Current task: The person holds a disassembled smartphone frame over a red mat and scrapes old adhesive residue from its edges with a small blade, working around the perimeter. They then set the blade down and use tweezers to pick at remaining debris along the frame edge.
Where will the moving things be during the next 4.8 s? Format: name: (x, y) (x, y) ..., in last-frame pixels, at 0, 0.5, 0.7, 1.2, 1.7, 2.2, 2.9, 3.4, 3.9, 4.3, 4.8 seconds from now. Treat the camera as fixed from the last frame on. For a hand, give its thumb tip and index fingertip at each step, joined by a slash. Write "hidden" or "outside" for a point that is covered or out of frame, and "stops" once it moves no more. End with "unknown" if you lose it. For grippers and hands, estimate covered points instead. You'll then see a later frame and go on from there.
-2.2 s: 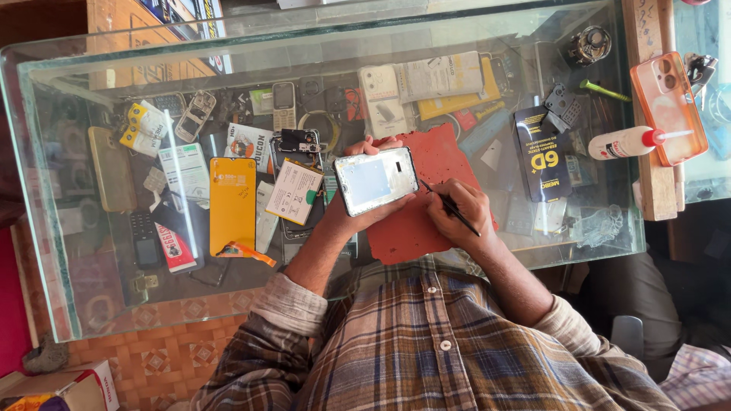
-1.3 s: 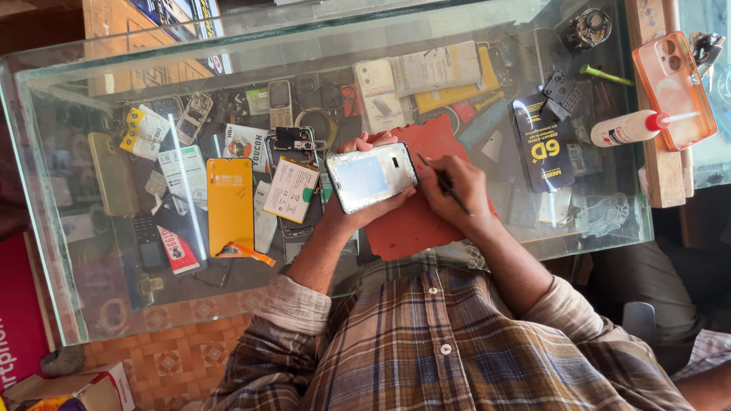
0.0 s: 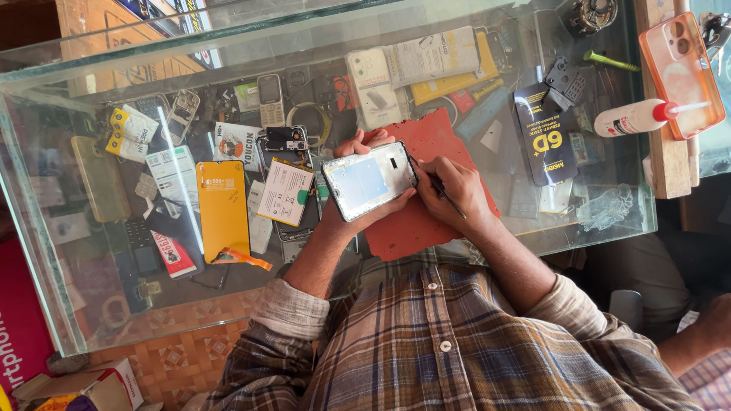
black tweezers: (440, 190) (423, 192) (419, 194) (424, 189) (428, 186) (425, 189) (435, 180) (429, 194) (425, 197) (459, 169) (452, 186)
right hand: (419, 172)/(427, 169) (414, 175)/(414, 164) (418, 184)/(413, 159) (412, 173)/(416, 167) (415, 167)/(422, 162) (416, 174)/(417, 170) (415, 168)/(423, 164) (418, 176)/(419, 169) (426, 187)/(417, 157) (438, 171)/(434, 144) (448, 190)/(448, 163)

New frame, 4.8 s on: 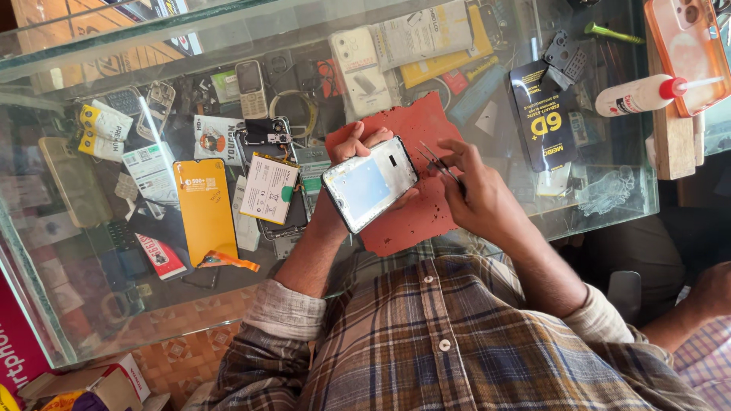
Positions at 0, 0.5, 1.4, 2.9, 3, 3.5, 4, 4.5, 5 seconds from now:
black tweezers: (447, 174) (424, 170) (424, 171) (427, 165) (424, 163) (432, 167) (444, 174) (442, 178) (438, 176)
right hand: (443, 178)/(442, 149) (423, 170)/(416, 151) (428, 177)/(419, 155) (427, 166)/(417, 156) (424, 168)/(417, 154) (428, 167)/(421, 148) (433, 172)/(431, 164) (432, 171)/(427, 164) (431, 168)/(428, 157)

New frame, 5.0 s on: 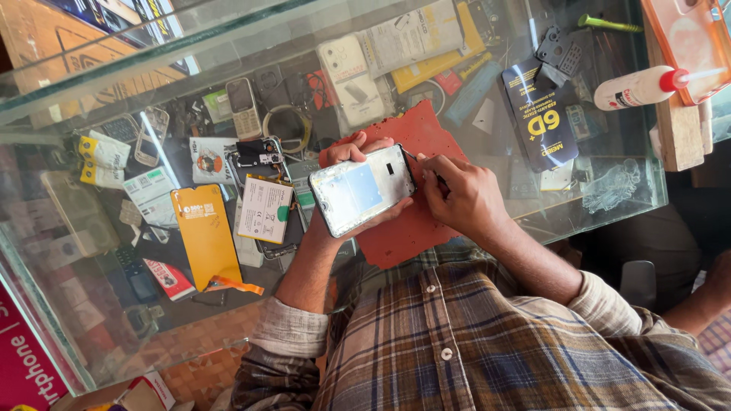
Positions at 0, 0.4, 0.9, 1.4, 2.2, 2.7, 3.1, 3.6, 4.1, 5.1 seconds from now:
silver smartphone frame: (362, 190) (376, 211) (384, 222) (381, 222) (386, 220) (371, 196) (377, 205) stops
black tweezers: (437, 180) (440, 158) (423, 154) (419, 155) (426, 152) (457, 182) (467, 187) (452, 190) (442, 200) (441, 186)
left hand: (408, 203)/(368, 160) (421, 212)/(380, 187) (418, 213)/(385, 197) (399, 206)/(383, 204) (419, 210)/(390, 193) (415, 213)/(378, 162) (421, 217)/(382, 172) (423, 217)/(382, 174) (415, 212)/(381, 178) (421, 225)/(375, 180)
right hand: (430, 173)/(426, 161) (427, 165)/(428, 157) (420, 164)/(426, 158) (420, 165)/(426, 162) (423, 160)/(430, 155) (466, 194)/(450, 182) (450, 187)/(436, 173) (435, 182)/(433, 166) (428, 191)/(431, 184) (429, 178)/(437, 168)

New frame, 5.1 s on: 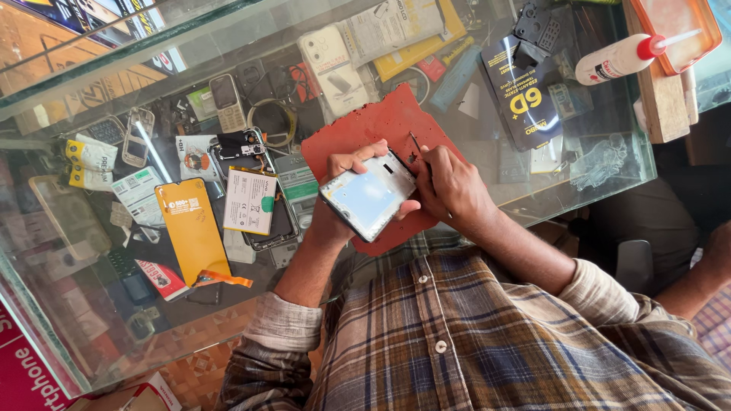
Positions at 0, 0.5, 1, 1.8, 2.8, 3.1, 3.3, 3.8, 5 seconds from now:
silver smartphone frame: (369, 194) (369, 199) (363, 192) (366, 200) (363, 205) (364, 205) (364, 206) (366, 207) (354, 213)
black tweezers: (429, 172) (436, 183) (432, 178) (431, 187) (437, 187) (430, 186) (433, 185) (430, 187) (461, 171)
left hand: (411, 212)/(362, 169) (412, 213)/(365, 173) (410, 205)/(360, 164) (413, 209)/(363, 172) (411, 216)/(359, 178) (413, 221)/(361, 180) (410, 220)/(360, 182) (417, 217)/(363, 180) (401, 227)/(344, 191)
right hand: (417, 166)/(424, 154) (415, 176)/(424, 170) (413, 172)/(420, 166) (414, 178)/(423, 174) (418, 178)/(426, 175) (412, 181)/(422, 175) (416, 178)/(426, 174) (416, 181)/(424, 177) (440, 158)/(434, 144)

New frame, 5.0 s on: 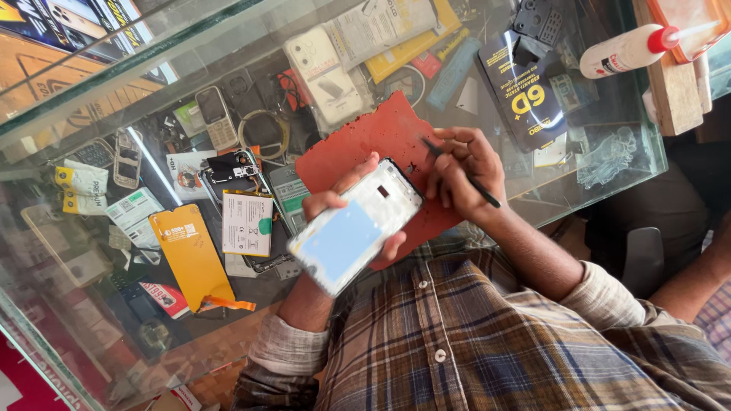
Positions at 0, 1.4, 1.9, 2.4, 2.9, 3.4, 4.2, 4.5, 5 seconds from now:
silver smartphone frame: (355, 226) (391, 294) (411, 318) (364, 219) (378, 212) (385, 212) (382, 213) stops
black tweezers: (463, 172) (508, 235) (497, 224) (471, 185) (439, 187) (436, 185) (429, 184) stops
left hand: (404, 237)/(344, 204) (454, 351)/(388, 260) (478, 357)/(384, 304) (410, 226)/(351, 185) (422, 209)/(380, 176) (431, 212)/(380, 181) (430, 212)/(378, 183) (432, 209)/(381, 176) (430, 215)/(374, 187)
right hand: (441, 160)/(433, 146) (464, 229)/(455, 229) (458, 218)/(442, 226) (449, 194)/(443, 139) (430, 185)/(420, 171) (432, 184)/(420, 167) (430, 189)/(414, 165) (428, 187)/(409, 162) (431, 192)/(414, 170)

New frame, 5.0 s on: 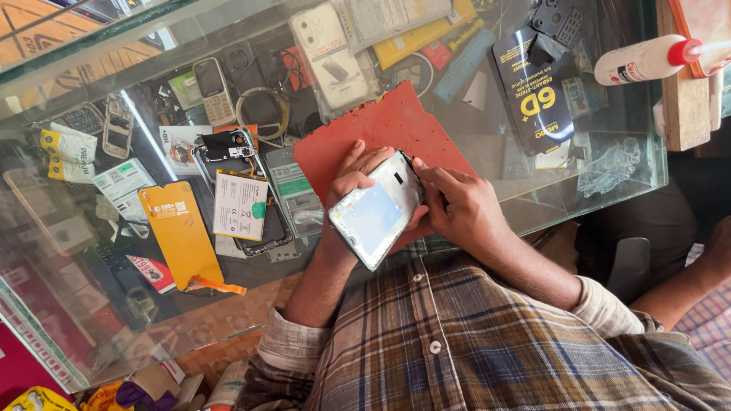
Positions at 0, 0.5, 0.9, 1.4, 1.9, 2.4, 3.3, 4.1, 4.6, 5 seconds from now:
black tweezers: (428, 183) hidden hidden hidden (428, 170) (431, 166) (437, 173) (437, 171) (436, 170) (443, 158)
left hand: (427, 211)/(372, 179) (412, 204)/(386, 166) (404, 200)/(383, 169) (426, 198)/(374, 169) (422, 193)/(379, 153) (427, 191)/(374, 159) (425, 196)/(408, 159) (427, 208)/(385, 171) (427, 203)/(376, 177) (430, 202)/(375, 174)
right hand: (429, 187)/(415, 163) (423, 208)/(412, 161) (427, 207)/(408, 159) (422, 190)/(408, 150) (420, 162)/(415, 151) (421, 160)/(416, 149) (424, 168)/(417, 157) (423, 167)/(416, 159) (424, 167)/(420, 161) (432, 155)/(430, 146)

